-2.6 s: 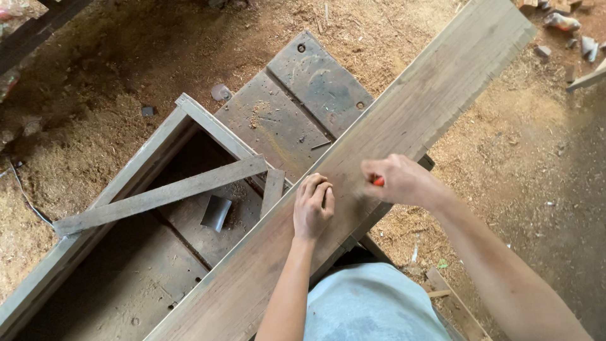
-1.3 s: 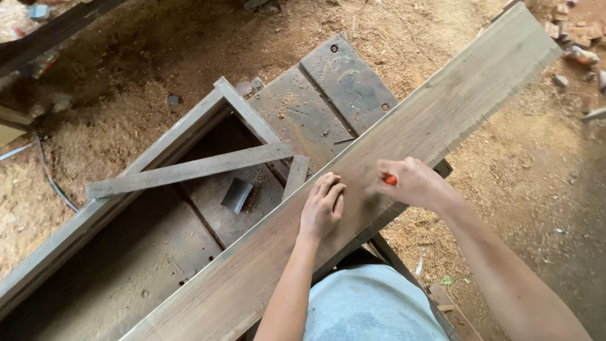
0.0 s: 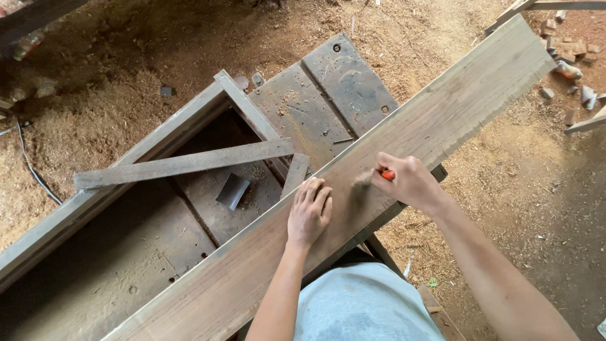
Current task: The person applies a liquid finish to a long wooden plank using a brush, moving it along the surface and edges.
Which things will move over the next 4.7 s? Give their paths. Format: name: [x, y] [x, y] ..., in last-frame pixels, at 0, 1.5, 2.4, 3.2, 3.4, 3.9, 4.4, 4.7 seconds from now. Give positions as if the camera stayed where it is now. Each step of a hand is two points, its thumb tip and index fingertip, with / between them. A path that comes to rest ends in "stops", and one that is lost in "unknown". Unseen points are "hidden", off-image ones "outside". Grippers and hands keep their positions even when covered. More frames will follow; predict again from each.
paintbrush with orange handle: [373, 177] [374, 192] [371, 185] [374, 192] [363, 175] [364, 192] stops
left hand: [330, 199]/[328, 188] [329, 201]/[329, 190] [329, 196]/[327, 187] [331, 198]/[330, 189] [331, 199]/[330, 189] [323, 202]/[322, 196] [322, 208]/[322, 193] [322, 209]/[321, 195]
right hand: [375, 175]/[381, 177] [375, 195]/[385, 194] [370, 180]/[377, 182] [373, 193]/[381, 192] [367, 179]/[375, 181] [368, 191]/[374, 191] [369, 193]/[376, 194] [364, 191]/[375, 193]

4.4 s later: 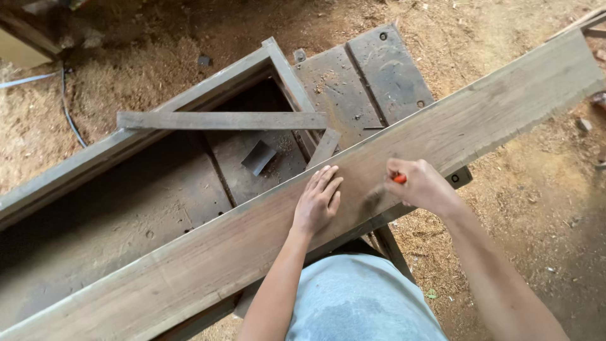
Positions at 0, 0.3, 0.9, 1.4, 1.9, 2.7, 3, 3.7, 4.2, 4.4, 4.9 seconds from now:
paintbrush with orange handle: [386, 185] [383, 182] [373, 171] [369, 172] [379, 201] [375, 199] [367, 180] [363, 184] [362, 202] [350, 184] [353, 194]
left hand: [338, 194]/[340, 179] [336, 195]/[339, 181] [336, 195]/[338, 180] [326, 200]/[329, 187] [326, 203]/[328, 190] [326, 202]/[328, 190] [325, 203]/[328, 190] [326, 202]/[328, 190] [318, 206]/[317, 194] [323, 207]/[321, 197] [309, 215]/[309, 204]
right hand: [387, 186]/[393, 189] [382, 183]/[393, 187] [375, 171]/[382, 176] [372, 186]/[380, 188] [376, 196]/[383, 199] [372, 194]/[378, 196] [369, 185]/[376, 188] [363, 193]/[367, 191] [358, 202]/[368, 201] [353, 194]/[359, 193] [355, 197]/[362, 195]

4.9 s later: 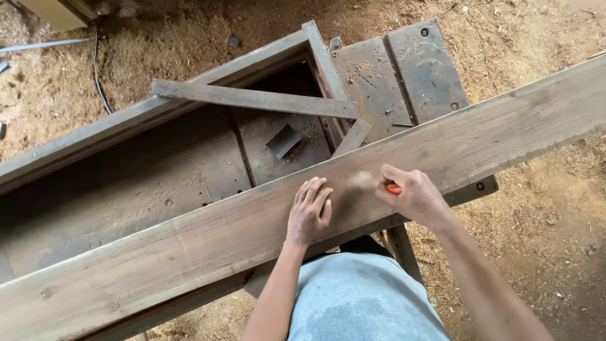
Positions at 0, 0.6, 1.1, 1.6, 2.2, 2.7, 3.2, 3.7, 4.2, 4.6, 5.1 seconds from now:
paintbrush with orange handle: [376, 184] [365, 167] [371, 194] [354, 177] [365, 205] [356, 176] [352, 186] [365, 212] [348, 185] [348, 199] [345, 179]
left hand: [328, 201]/[329, 190] [326, 202]/[327, 192] [327, 201]/[327, 190] [326, 201]/[328, 191] [326, 200]/[327, 190] [318, 198]/[319, 186] [319, 197]/[319, 188] [318, 197]/[319, 189] [314, 203]/[315, 192] [312, 201]/[314, 192] [310, 208]/[308, 194]
right hand: [377, 187]/[385, 186] [365, 173]/[375, 177] [370, 193]/[377, 196] [359, 178]/[367, 181] [364, 200]/[372, 203] [357, 178]/[366, 181] [355, 190]/[361, 193] [359, 203]/[366, 204] [351, 186]/[359, 191] [350, 194]/[360, 197] [351, 179]/[363, 181]

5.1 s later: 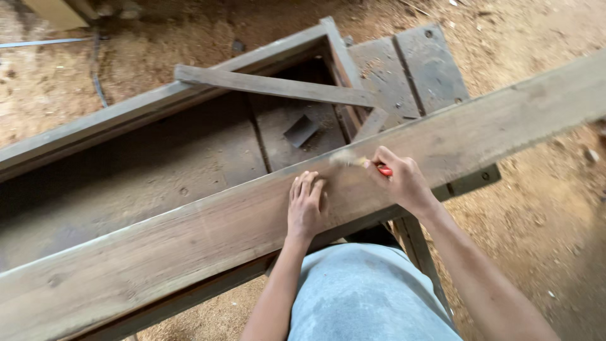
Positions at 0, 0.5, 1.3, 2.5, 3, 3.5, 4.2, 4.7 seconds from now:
paintbrush with orange handle: [363, 163] [355, 164] [355, 175] [342, 163] [345, 211] [343, 158] [337, 177] [339, 178]
left hand: [324, 194]/[322, 181] [321, 201]/[320, 188] [324, 193]/[320, 184] [309, 189]/[306, 183] [299, 202]/[298, 195] [296, 207]/[297, 200] [289, 211]/[290, 205] [289, 212]/[290, 207]
right hand: [368, 162]/[380, 164] [357, 165]/[367, 168] [363, 187]/[356, 178] [348, 179]/[351, 176] [352, 209]/[349, 208] [341, 174]/[339, 167] [334, 192]/[332, 186] [335, 192]/[334, 185]

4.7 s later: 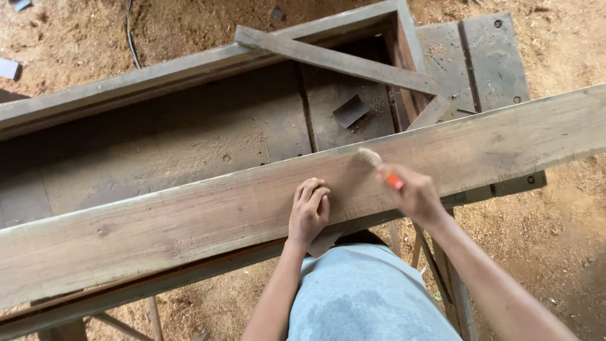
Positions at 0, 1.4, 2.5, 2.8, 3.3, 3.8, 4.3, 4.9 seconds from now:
paintbrush with orange handle: [382, 168] [366, 177] [384, 207] [370, 222] [387, 206] [345, 216] [352, 185] [328, 181]
left hand: [323, 196]/[325, 191] [301, 197]/[301, 191] [311, 193]/[305, 183] [314, 193]/[308, 180] [308, 187]/[306, 175] [311, 186]/[307, 173] [306, 182]/[301, 168] [292, 195]/[291, 178]
right hand: [377, 181]/[375, 175] [366, 194]/[362, 182] [380, 217]/[377, 216] [374, 230]/[373, 230] [381, 208]/[380, 211] [358, 222]/[356, 216] [355, 194]/[347, 187] [333, 191]/[331, 177]

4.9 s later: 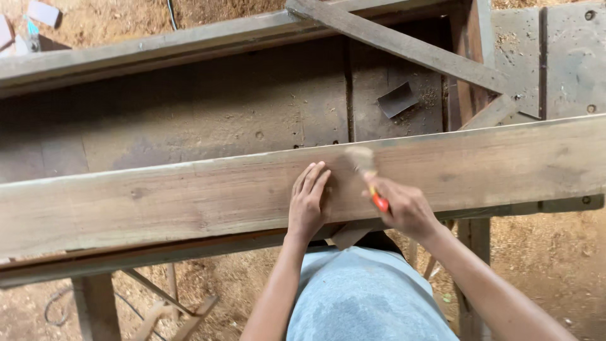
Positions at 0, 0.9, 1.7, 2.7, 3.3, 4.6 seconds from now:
paintbrush with orange handle: [368, 178] [390, 171] [364, 172] [389, 212] [347, 237] [352, 215]
left hand: [327, 188]/[328, 170] [306, 197]/[310, 179] [310, 193]/[313, 186] [308, 189]/[312, 182] [307, 195]/[311, 187] [291, 196]/[295, 188]
right hand: [372, 190]/[372, 174] [384, 174]/[384, 171] [363, 177]/[358, 177] [377, 215]/[374, 223] [348, 251]/[345, 242] [344, 227]/[346, 222]

